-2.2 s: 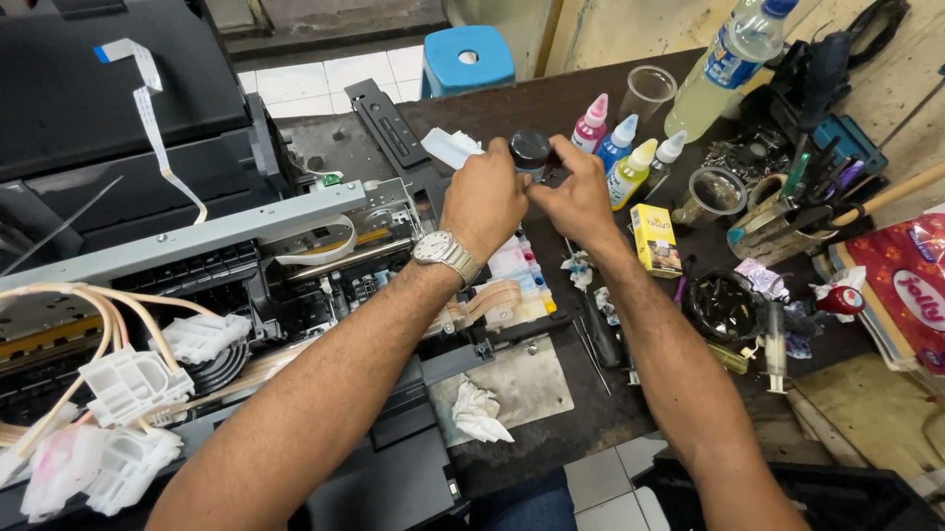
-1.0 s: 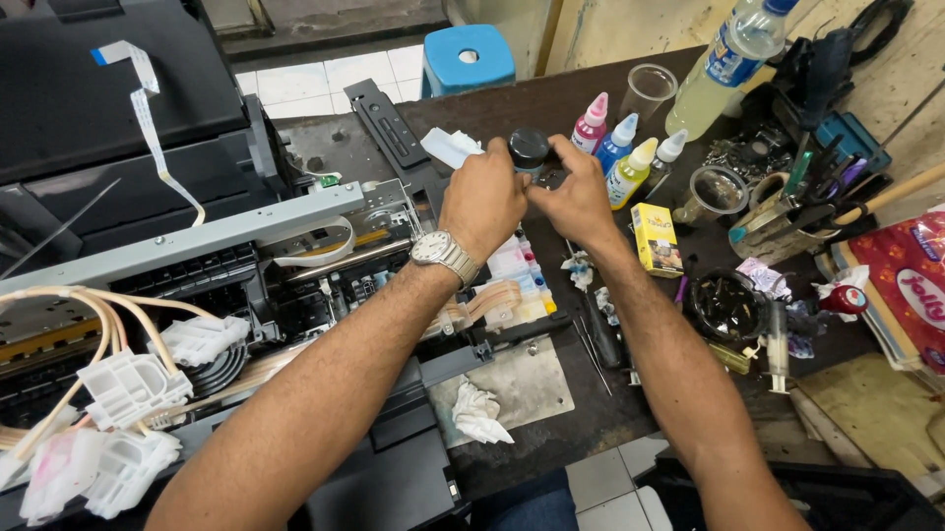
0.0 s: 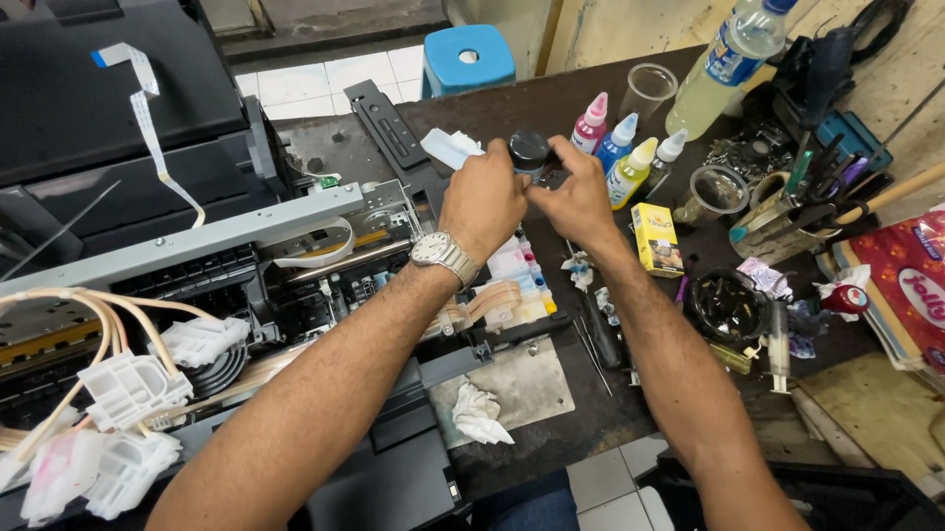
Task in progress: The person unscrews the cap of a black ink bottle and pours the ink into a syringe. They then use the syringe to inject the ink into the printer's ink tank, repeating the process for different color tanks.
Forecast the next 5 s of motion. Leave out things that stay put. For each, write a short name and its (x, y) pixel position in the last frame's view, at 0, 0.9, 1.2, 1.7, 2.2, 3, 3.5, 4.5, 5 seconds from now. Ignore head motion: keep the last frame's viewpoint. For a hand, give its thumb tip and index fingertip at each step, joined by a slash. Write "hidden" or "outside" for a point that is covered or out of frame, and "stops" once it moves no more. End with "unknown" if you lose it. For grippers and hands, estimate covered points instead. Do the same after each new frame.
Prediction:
black ink bottle: (529, 150) (529, 153) (529, 153) (529, 152) (529, 151) (527, 151) (528, 151) (529, 154) (547, 157)
left hand: (526, 177)/(505, 170) (523, 176)/(506, 170) (522, 177)/(505, 171) (525, 177)/(505, 171) (525, 176)/(505, 171) (527, 178)/(506, 172) (524, 178)/(506, 171) (526, 180)/(507, 172) (529, 172)/(507, 148)

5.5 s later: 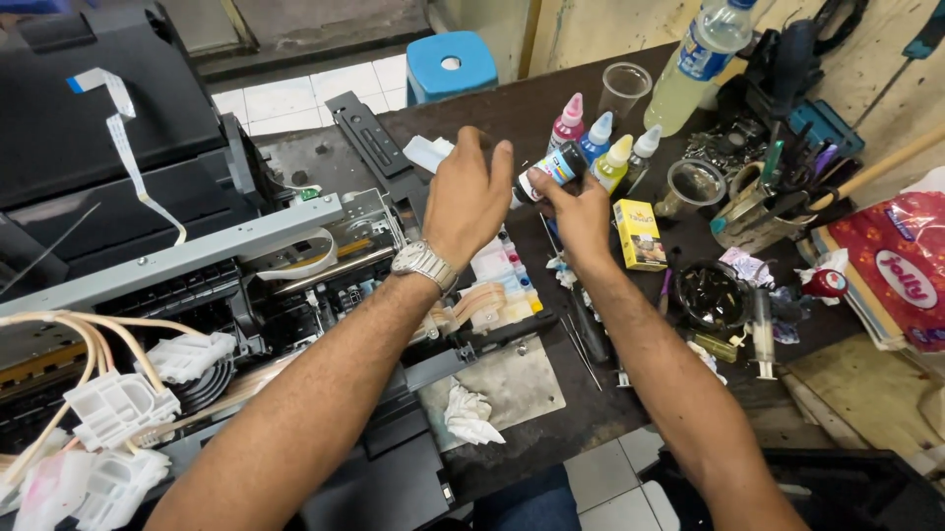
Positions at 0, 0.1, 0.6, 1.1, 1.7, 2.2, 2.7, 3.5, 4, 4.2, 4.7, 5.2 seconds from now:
black ink bottle: (552, 171) (555, 173) (568, 172) (544, 161) (523, 168) (525, 185) (527, 196) (528, 185) (526, 181) (525, 186) (520, 182) (540, 188)
translucent pointed bottle cap: hidden hidden hidden hidden hidden hidden (551, 171) (541, 174) (537, 168) (536, 172) (540, 154) (560, 147)
small white tissue wad: hidden hidden (485, 163) (515, 181) hidden hidden hidden hidden (503, 182) (502, 188) (500, 184) (497, 179)
left hand: (502, 147)/(490, 144) (499, 153)/(484, 143) (490, 178)/(490, 149) (572, 216)/(541, 167) (547, 198)/(512, 161) (541, 215)/(515, 180) (547, 225)/(521, 183) (543, 218)/(528, 172) (547, 211)/(527, 167) (551, 218)/(521, 175) (539, 207)/(525, 177) (499, 147)/(510, 164)
right hand: (526, 166)/(552, 163) (531, 164)/(557, 164) (587, 153)/(580, 172) (584, 157)/(523, 193) (596, 261)/(592, 233) (601, 266)/(602, 241) (562, 184)/(549, 150) (542, 196)/(531, 134) (535, 165)/(552, 141) (528, 155)/(574, 140) (514, 148)/(543, 149) (542, 162)/(554, 150)

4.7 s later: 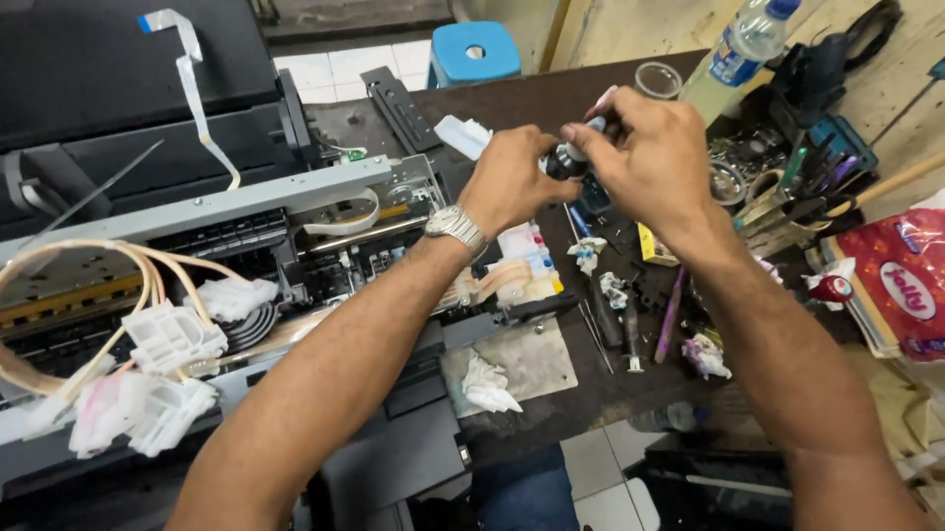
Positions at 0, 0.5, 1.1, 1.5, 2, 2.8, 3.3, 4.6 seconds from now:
black ink bottle: (564, 161) (574, 171) (555, 171) (552, 167) (566, 104) (571, 116) (578, 109) (578, 109)
translucent pointed bottle cap: (591, 133) (600, 133) (574, 138) (568, 133) (582, 72) (587, 76) stops
small white tissue wad: (544, 161) (546, 154) (536, 128) (531, 123) (527, 120) (534, 125) (543, 121) (526, 197)
left hand: (576, 188)/(564, 159) (556, 121)/(556, 142) (543, 141)/(548, 100) (545, 133)/(554, 111) (535, 123)/(541, 95) (547, 132)/(531, 106) (555, 122)/(539, 109) (505, 222)/(501, 228)
right hand: (566, 126)/(592, 129) (581, 147)/(592, 136) (562, 139)/(569, 129) (563, 141)/(564, 121) (573, 79)/(584, 58) (564, 92)/(589, 66) (556, 169)/(557, 110) (525, 197)/(521, 190)

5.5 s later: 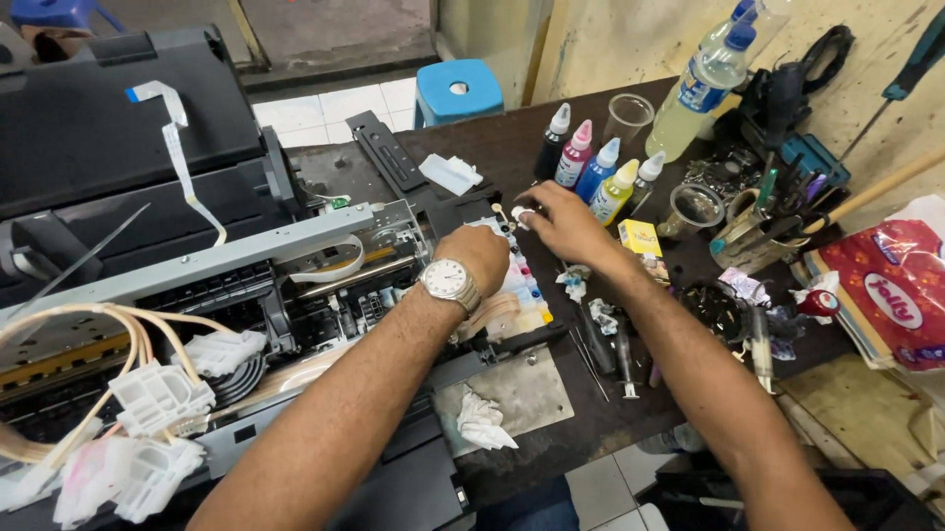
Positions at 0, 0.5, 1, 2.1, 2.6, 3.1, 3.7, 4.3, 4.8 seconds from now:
small white tissue wad: (521, 215) (528, 218) (537, 222) (535, 207) (529, 209) (536, 212) hidden hidden (535, 194)
left hand: (489, 261)/(486, 265) (489, 260)/(486, 266) (503, 229)/(504, 238) (517, 209)/(515, 207) (509, 206)/(505, 204) (517, 199)/(516, 203) (517, 196)/(513, 198) stops
right hand: (525, 220)/(520, 201) (535, 211)/(526, 201) (539, 210)/(532, 203) (519, 223)/(517, 198) (534, 207)/(526, 194) (527, 220)/(527, 205) (519, 223)/(521, 209) (526, 213)/(519, 196) (529, 197)/(531, 178)

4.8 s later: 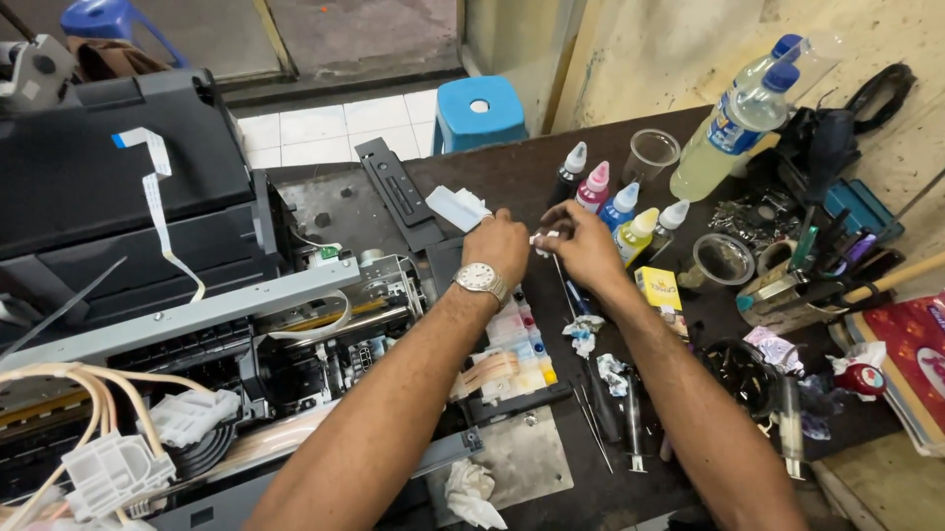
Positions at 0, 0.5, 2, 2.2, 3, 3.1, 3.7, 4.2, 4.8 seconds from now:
small white tissue wad: (543, 240) hidden (527, 273) (530, 276) (520, 271) (523, 269) (527, 270) (512, 271) (515, 270)
left hand: (518, 242)/(515, 244) (513, 272)/(512, 280) (479, 352)/(469, 359) stops
right hand: (536, 244)/(540, 222) (527, 260)/(523, 241) (525, 276)/(521, 266) (527, 279)/(522, 274) (517, 283)/(510, 254) (520, 280)/(518, 252) (531, 280)/(530, 263) (516, 280)/(511, 269) (515, 280)/(516, 271)

